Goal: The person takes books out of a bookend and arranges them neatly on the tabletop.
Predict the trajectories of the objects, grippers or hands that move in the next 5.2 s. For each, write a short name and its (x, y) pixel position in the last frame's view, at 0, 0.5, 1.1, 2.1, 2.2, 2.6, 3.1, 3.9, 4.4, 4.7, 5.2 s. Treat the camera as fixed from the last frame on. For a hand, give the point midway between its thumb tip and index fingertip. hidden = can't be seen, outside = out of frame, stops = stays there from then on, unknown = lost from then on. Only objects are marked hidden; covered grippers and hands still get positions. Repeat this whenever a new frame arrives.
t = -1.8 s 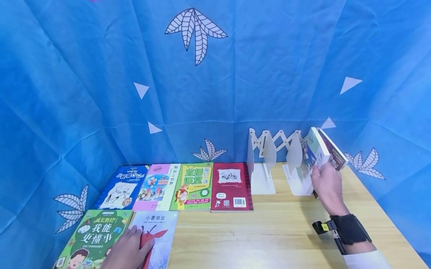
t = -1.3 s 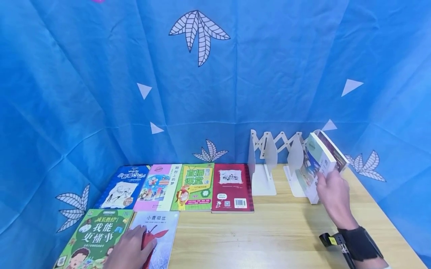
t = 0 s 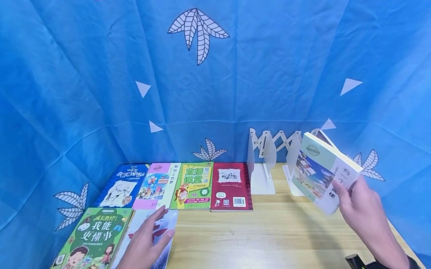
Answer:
pale green and white illustrated book: (325, 173) (310, 179) (279, 192) (255, 215) (255, 215) (248, 221) (246, 224) (220, 233) (208, 237) (205, 239) (201, 241)
left hand: (167, 218) (184, 212) (205, 208) (226, 216) (226, 215) (226, 215) (222, 218) (201, 227) (192, 233) (188, 235) (183, 238)
right hand: (334, 175) (317, 179) (288, 190) (264, 209) (264, 208) (259, 212) (258, 212) (285, 193) (311, 180) (323, 174) (336, 172)

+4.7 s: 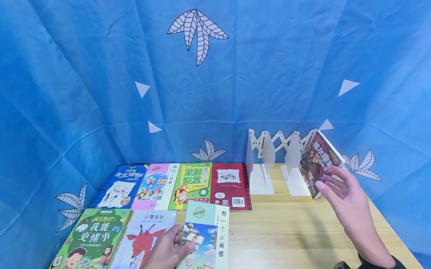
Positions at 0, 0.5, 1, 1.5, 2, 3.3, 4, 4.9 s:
pale green and white illustrated book: (204, 239) (200, 241) (196, 241) stops
dark red Sherlock Holmes book: (320, 163) (320, 163) (320, 163) (320, 164) (320, 164) (317, 168) (337, 174) (303, 194)
left hand: (187, 235) (182, 239) (179, 240) (176, 245) (176, 249) (174, 243) (187, 215) (207, 207)
right hand: (321, 174) (334, 172) (322, 174) (318, 174) (318, 181) (322, 187) (347, 193) (305, 199)

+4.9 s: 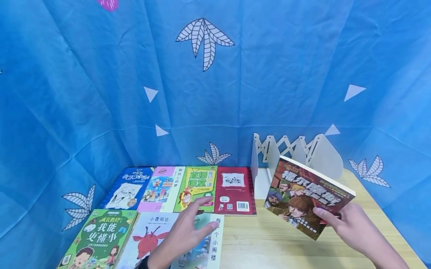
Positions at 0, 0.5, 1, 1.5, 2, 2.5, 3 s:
dark red Sherlock Holmes book: (307, 197) (279, 217) (260, 233) (256, 236) (253, 239) (253, 246) (253, 251)
left hand: (211, 209) (227, 210) (236, 217) (234, 222) (233, 221) (236, 238) (228, 251)
right hand: (310, 204) (284, 217) (267, 228) (264, 237) (274, 226) (279, 219) (279, 220)

